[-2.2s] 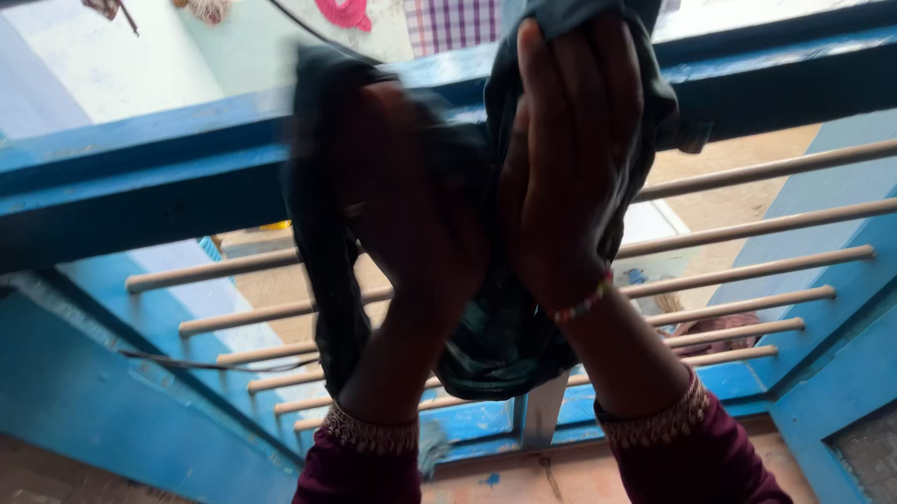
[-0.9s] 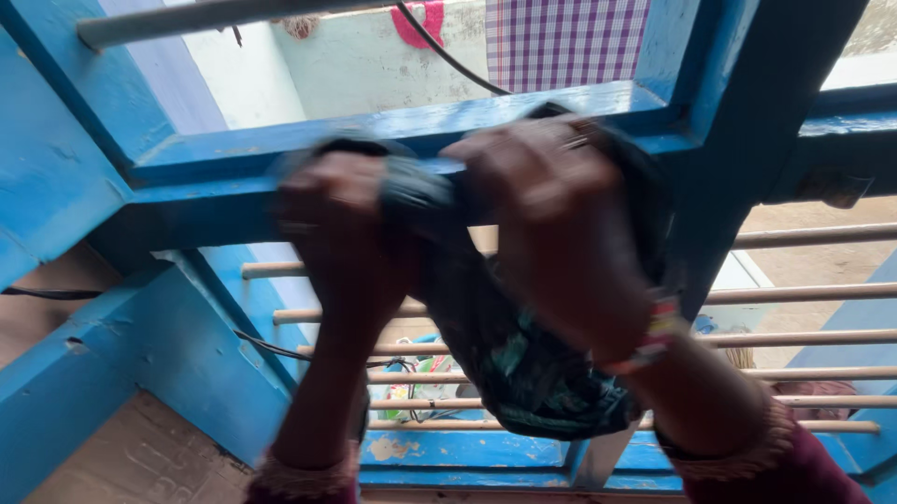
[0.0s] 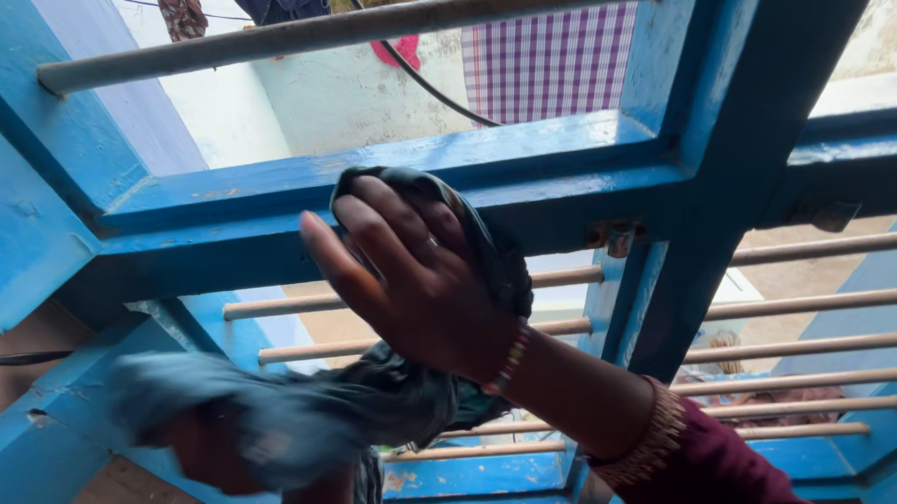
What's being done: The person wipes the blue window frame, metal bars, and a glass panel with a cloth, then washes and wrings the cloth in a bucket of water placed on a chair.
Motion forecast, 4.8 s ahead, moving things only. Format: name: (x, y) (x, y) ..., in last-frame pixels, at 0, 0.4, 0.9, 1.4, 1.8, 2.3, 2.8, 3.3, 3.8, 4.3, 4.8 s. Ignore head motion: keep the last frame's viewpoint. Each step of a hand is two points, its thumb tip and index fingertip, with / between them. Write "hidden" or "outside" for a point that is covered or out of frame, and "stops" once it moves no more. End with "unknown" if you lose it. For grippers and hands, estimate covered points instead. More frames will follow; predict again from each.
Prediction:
dark teal cloth: (399, 392) (409, 344) (424, 319) (509, 345) (629, 349) (798, 217) outside (826, 293) (808, 297) (883, 289) (723, 286)
left hand: (383, 370)/(304, 315) (295, 249)/(195, 218) (438, 285)/(356, 286) (537, 278)/(508, 257) (612, 299)/(585, 250) (811, 235)/(774, 161) outside (740, 277)/(748, 235) (747, 279)/(742, 238) (784, 275)/(792, 244) (695, 291)/(670, 272)
right hand: (348, 262)/(322, 224) (458, 247)/(455, 214) (433, 319)/(425, 303) (553, 313)/(558, 276) (687, 347)/(741, 308) (818, 167)/(884, 123) outside outside outside outside (754, 285)/(757, 254)

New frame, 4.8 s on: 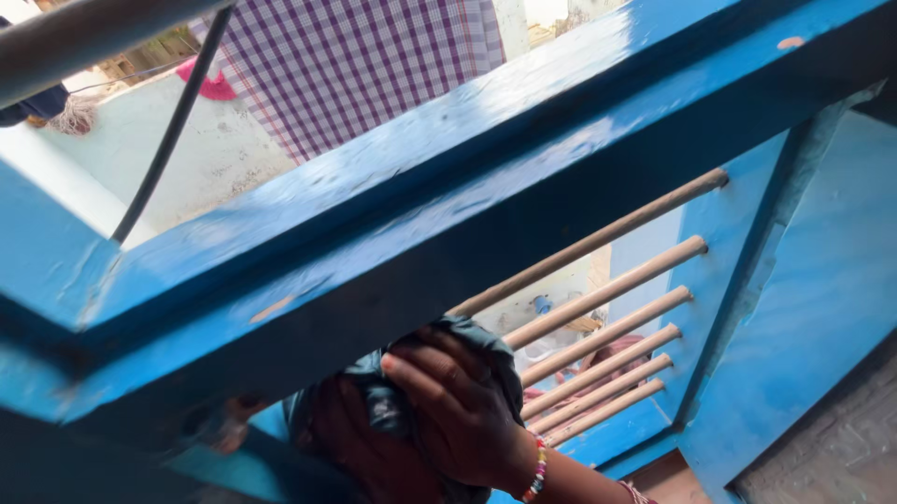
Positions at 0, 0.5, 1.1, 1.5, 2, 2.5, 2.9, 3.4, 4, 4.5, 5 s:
dark teal cloth: (392, 392) (631, 308) (632, 393) (682, 368) (617, 282) (621, 352) (614, 313) (623, 334) (555, 353) (435, 408) (384, 459)
left hand: (383, 392)/(343, 383) (599, 281)/(589, 235) (653, 260)/(656, 249) (677, 282)/(690, 231) (624, 306)/(634, 251) (593, 291)/(595, 285) (597, 312)/(576, 264) (585, 281)/(578, 254) (538, 341)/(504, 291) (439, 411)/(390, 374) (404, 458)/(334, 418)
right hand: (417, 385)/(393, 358) (645, 224)/(650, 190) (678, 249)/(720, 212) (706, 194)/(715, 163) (649, 256)/(684, 212) (613, 230)/(623, 228) (640, 277)/(653, 241) (619, 236)/(621, 225) (567, 310)/(553, 276) (438, 400)/(435, 349) (388, 447)/(361, 405)

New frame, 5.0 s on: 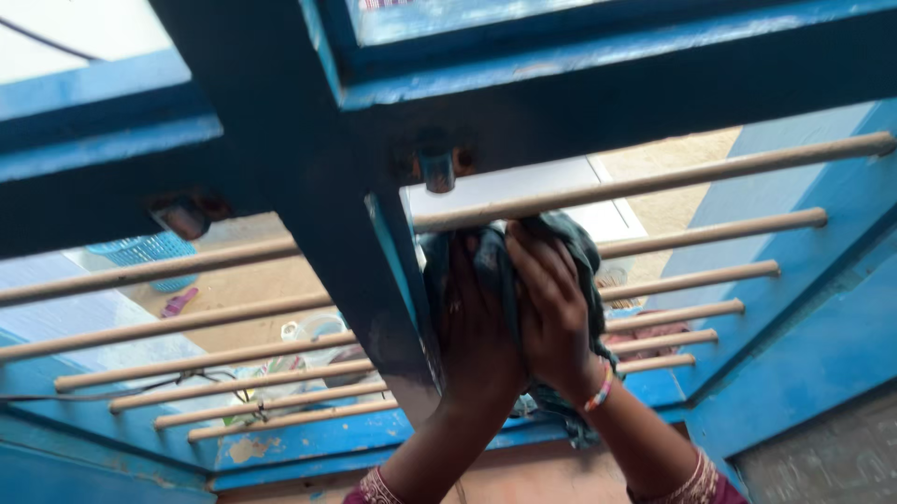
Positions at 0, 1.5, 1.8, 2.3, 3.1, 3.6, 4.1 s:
dark teal cloth: (512, 294) (438, 355) (435, 349) (457, 344) (478, 355) (532, 335) (687, 320)
left hand: (517, 306)/(473, 252) (461, 387)/(420, 351) (460, 384)/(432, 355) (459, 405)/(455, 357) (473, 401)/(467, 360) (520, 375)/(517, 325) (663, 319)/(695, 268)
right hand: (524, 281)/(514, 237) (464, 263)/(477, 201) (441, 304)/(429, 249) (451, 332)/(436, 274) (448, 310)/(430, 277) (555, 318)/(558, 279) (741, 269)/(767, 234)

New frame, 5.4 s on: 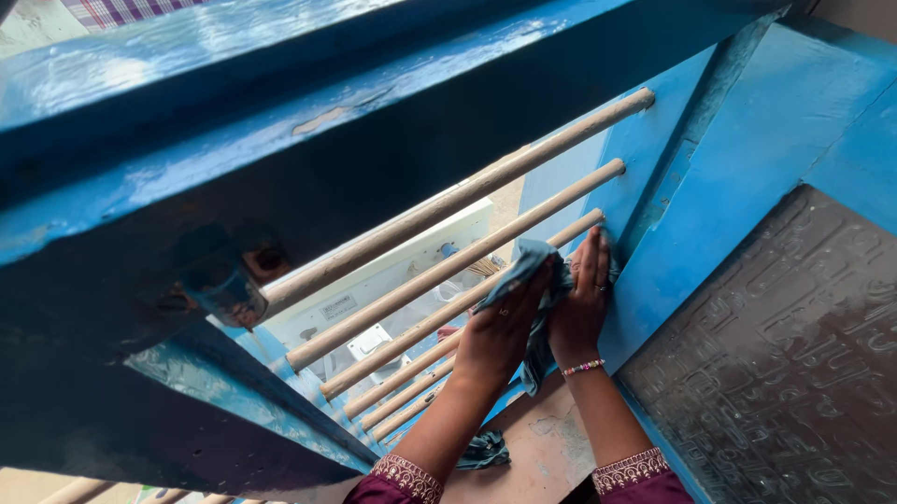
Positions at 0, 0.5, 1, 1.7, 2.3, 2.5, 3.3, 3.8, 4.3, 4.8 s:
dark teal cloth: (544, 301) (539, 317) (473, 363) (515, 329) (444, 380) (431, 402) (354, 415) (420, 461) (422, 480) (416, 472)
left hand: (523, 318)/(543, 277) (515, 314)/(518, 271) (443, 391)/(430, 345) (508, 319)/(495, 277) (406, 439)/(376, 394) (401, 475)/(374, 442) (376, 480)/(351, 418) (345, 426)/(328, 391) (347, 430)/(325, 401) (359, 428)/(336, 401)
right hand: (553, 268)/(594, 234) (560, 253)/(555, 225) (463, 351)/(450, 322) (533, 283)/(563, 238) (379, 387)/(376, 359) (354, 417)/(348, 397) (335, 447)/(327, 410) (342, 428)/(345, 404) (350, 427)/(360, 398) (351, 429)/(358, 408)

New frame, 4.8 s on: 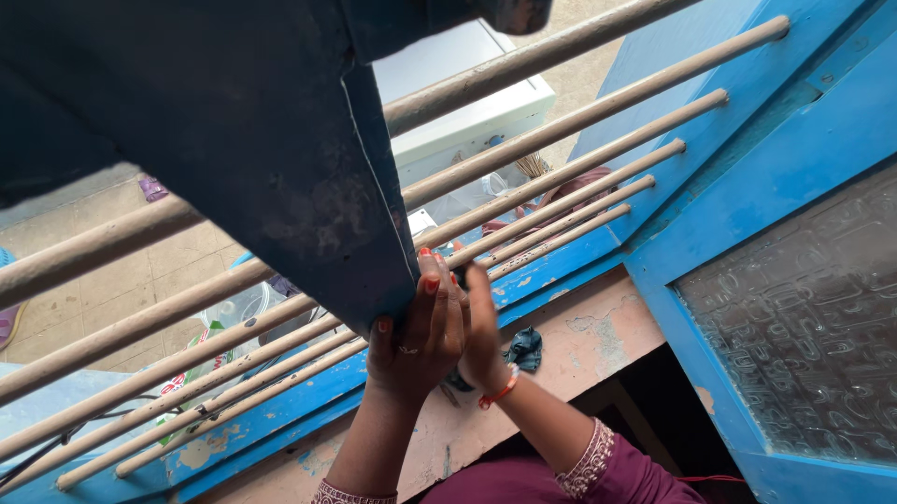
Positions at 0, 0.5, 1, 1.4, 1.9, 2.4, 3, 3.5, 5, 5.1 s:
dark teal cloth: (505, 350) (495, 309) (518, 294) (523, 294) (564, 272) (562, 268) (559, 274) (550, 292) (557, 283) (560, 278)
left hand: (463, 295)/(439, 266) (457, 284)/(438, 257) (461, 284)/(441, 255) (458, 279)/(440, 259) (459, 276)/(444, 260) (464, 271)/(445, 255) (464, 280)/(444, 255) (457, 284)/(444, 268) (465, 279)/(441, 256) (465, 279)/(442, 255)
right hand: (442, 302)/(444, 285) (518, 245)/(530, 228) (506, 269)/(517, 240) (541, 254)/(556, 218) (644, 182)/(650, 177) (638, 194)/(656, 179) (609, 224)/(626, 222) (578, 230)/(591, 221) (582, 261)/(575, 245) (582, 267)/(585, 244)

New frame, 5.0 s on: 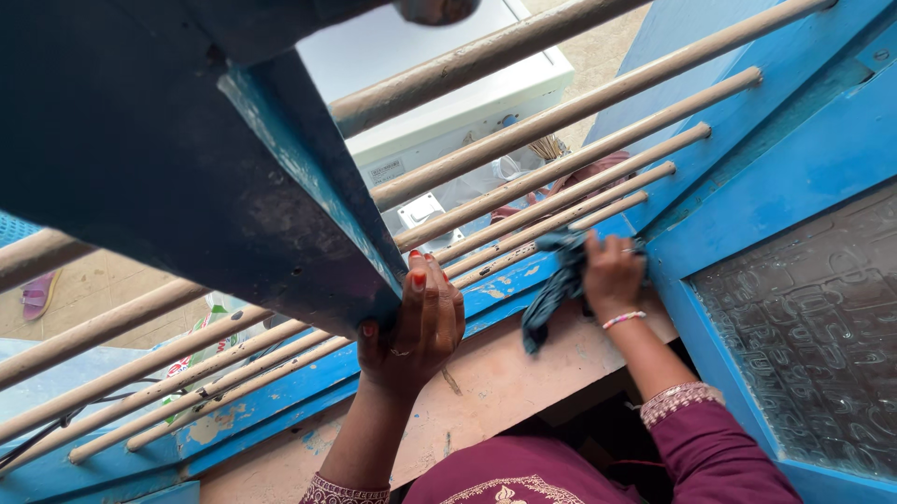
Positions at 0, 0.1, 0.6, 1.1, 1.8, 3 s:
dark teal cloth: (568, 273) (572, 267) (520, 313) (520, 321) (550, 325) hidden
left hand: (452, 282)/(428, 254) (453, 281)/(429, 254) (453, 284)/(429, 253) (453, 285)/(433, 255) (500, 309)/(484, 283) unknown
right hand: (596, 250)/(590, 232) (596, 256)/(601, 231) (470, 316)/(482, 316) (531, 275)/(534, 277) (578, 317)/(583, 292) unknown

